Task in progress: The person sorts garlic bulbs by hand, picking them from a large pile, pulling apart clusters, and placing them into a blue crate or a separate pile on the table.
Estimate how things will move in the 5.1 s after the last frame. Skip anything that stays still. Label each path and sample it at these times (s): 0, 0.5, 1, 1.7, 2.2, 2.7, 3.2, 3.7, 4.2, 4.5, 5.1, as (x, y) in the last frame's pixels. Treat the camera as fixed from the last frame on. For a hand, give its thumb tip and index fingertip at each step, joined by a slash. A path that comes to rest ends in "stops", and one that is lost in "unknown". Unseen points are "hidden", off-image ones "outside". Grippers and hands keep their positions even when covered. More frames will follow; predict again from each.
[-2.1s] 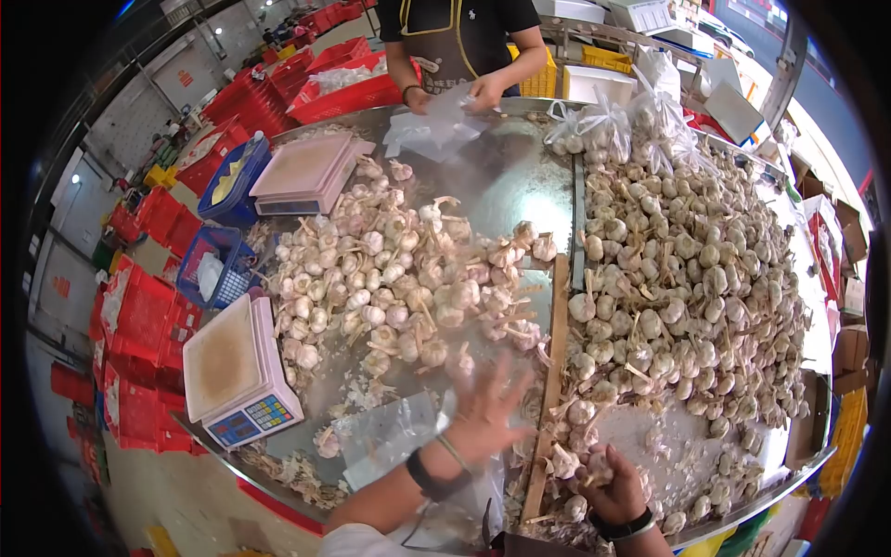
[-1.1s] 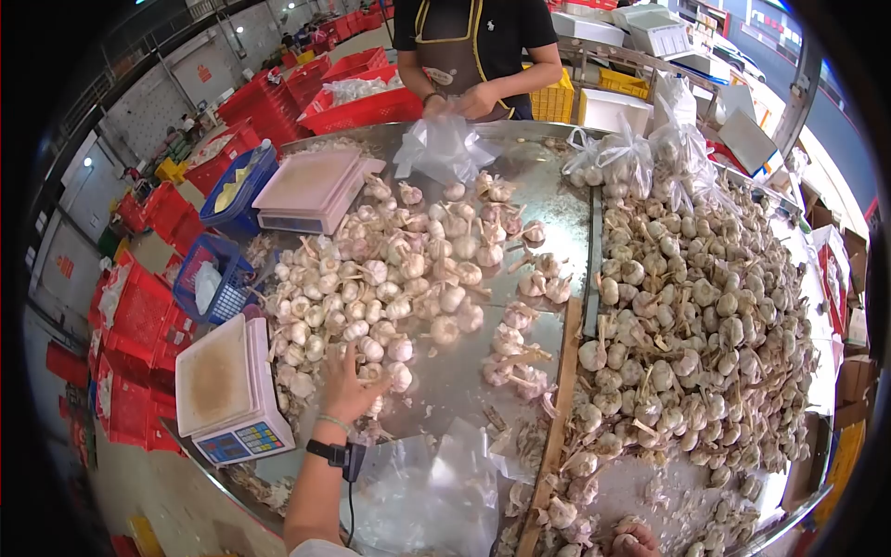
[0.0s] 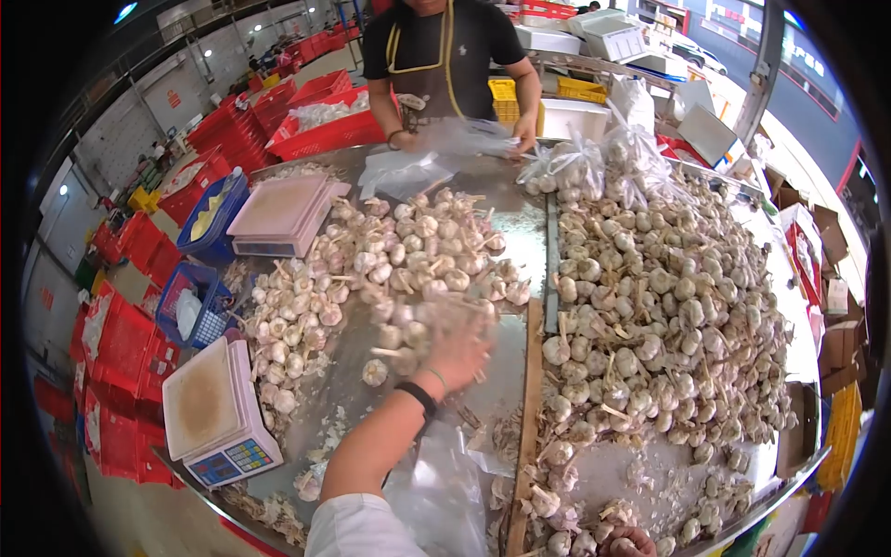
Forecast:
small heap of garlic bulbs: (383, 276) (377, 299) stops
handful of garlic bulbs: hidden (606, 539) (606, 539) (592, 541) (578, 543) outside (427, 395) hidden hidden hidden hidden
bunch of pinkish garlic bulbs: hidden hidden hidden hidden (622, 552) (622, 552) (622, 552) hidden hidden hidden (560, 536)
left hand: (481, 356)/(488, 335) (549, 455)/(554, 443) (617, 520)/(633, 507) (609, 543)/(624, 532) (589, 520)/(605, 520) (590, 528)/(622, 541) (416, 390)/(429, 375) (569, 554)/(579, 540) (568, 525)/(586, 507) (580, 532)/(597, 510) (567, 499)/(599, 521)
right hand: (619, 544)/(612, 535) outside outside (647, 551)/(649, 539) (650, 532)/(657, 507) (615, 543)/(620, 525) (609, 555)/(614, 529) (612, 554)/(610, 534) outside/(600, 542) (627, 541)/(641, 520) outside/(643, 520)

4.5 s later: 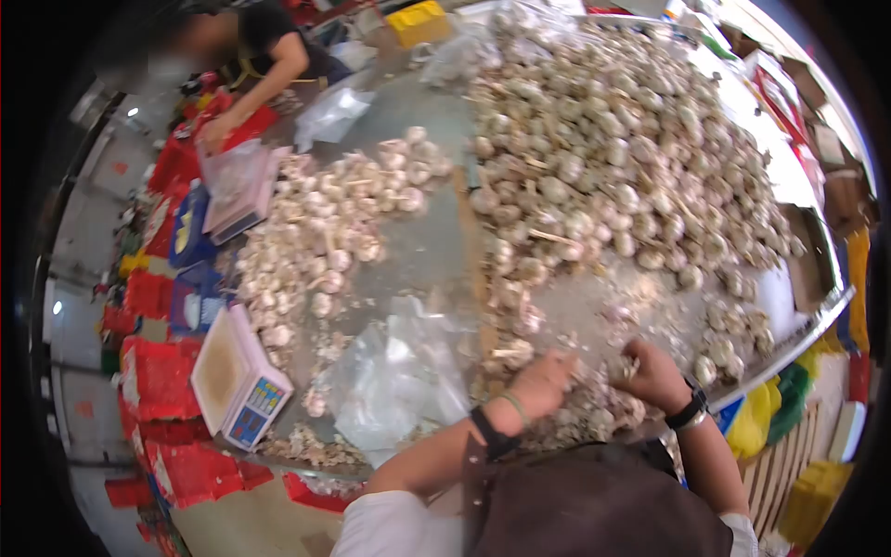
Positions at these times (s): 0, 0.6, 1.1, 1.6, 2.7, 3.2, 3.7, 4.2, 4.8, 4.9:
garlic bulb with long stem: (704, 369) (704, 369) (704, 369) (704, 369) (704, 369) (704, 369) (705, 383) (705, 395) (697, 359) (692, 358)
white garlic bulb: (733, 367) (733, 367) (733, 367) (733, 367) (733, 367) (734, 363) (750, 365) (769, 368) (749, 370) (745, 371)
left hand: (563, 380)/(573, 352) (492, 320)/(540, 344) (522, 360)/(519, 338) (530, 336)/(532, 314) (494, 332)/(537, 339) (436, 244)/(431, 232) (670, 407)/(686, 404) (682, 401)/(693, 385) (670, 360)/(666, 347) (665, 361)/(662, 345)
right hand: (615, 383)/(626, 356) (591, 398)/(593, 336) (625, 415)/(625, 404) (597, 426)/(597, 414) (592, 409)/(601, 348) (729, 374)/(739, 346) (700, 372)/(705, 359) (786, 357)/(777, 340) (726, 383)/(724, 368) (763, 390)/(762, 368)

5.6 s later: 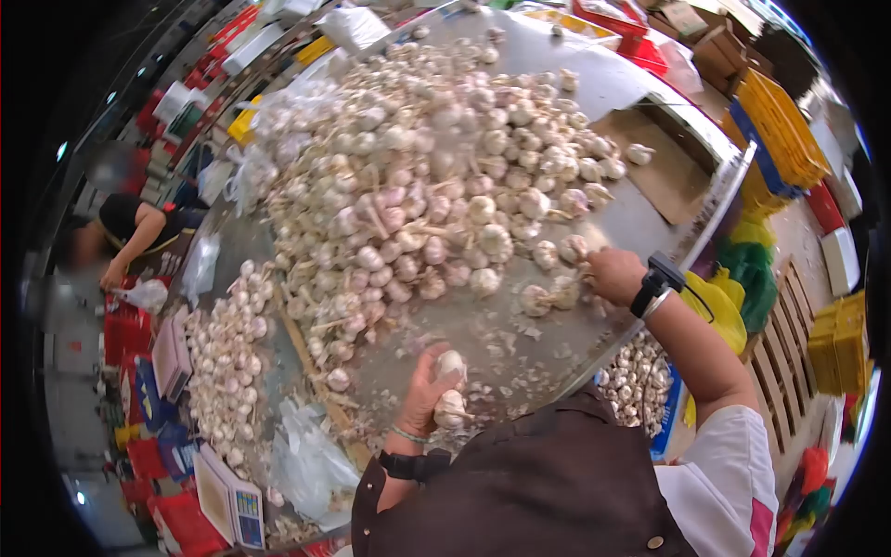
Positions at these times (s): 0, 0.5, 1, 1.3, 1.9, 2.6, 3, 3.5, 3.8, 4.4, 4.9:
garlic bulb with long stem: (450, 409) (434, 390) (435, 418) (471, 441) hidden hidden hidden hidden hidden hidden hidden
white garlic bulb: (450, 366) (424, 354) (438, 377) (492, 420) (443, 354) hidden hidden hidden hidden hidden hidden
split garlic cluster: (590, 267) (609, 253) (530, 351) (503, 344) hidden hidden hidden hidden hidden hidden hidden
white garlic bulb with stem: (625, 292) (625, 292) (625, 292) (625, 292) (625, 292) (625, 292) (619, 295) (609, 302) (577, 326) (552, 358) (548, 339)
white garlic bulb: (535, 299) (535, 299) (535, 299) (535, 299) (535, 299) (535, 299) (527, 311) (516, 327) (537, 371) (520, 387) (518, 380)
left hand: (459, 374)/(450, 350) (408, 359)/(431, 341) (418, 366)/(462, 358) (452, 377)/(504, 381) (408, 353)/(441, 343) (209, 360)/(220, 357) (532, 321)/(538, 294) (512, 315)/(521, 310) (539, 317)/(567, 332) (531, 332)/(554, 338) (530, 350)/(543, 338)
right hand: (602, 285)/(595, 268) (606, 271)/(600, 247) (539, 313)/(500, 322) (502, 336)/(482, 321) (450, 419)/(421, 399) (679, 381)/(683, 363) (624, 295)/(622, 285) (596, 327)/(603, 291) (569, 356)/(570, 306) (550, 384)/(539, 314) (559, 373)/(582, 290)

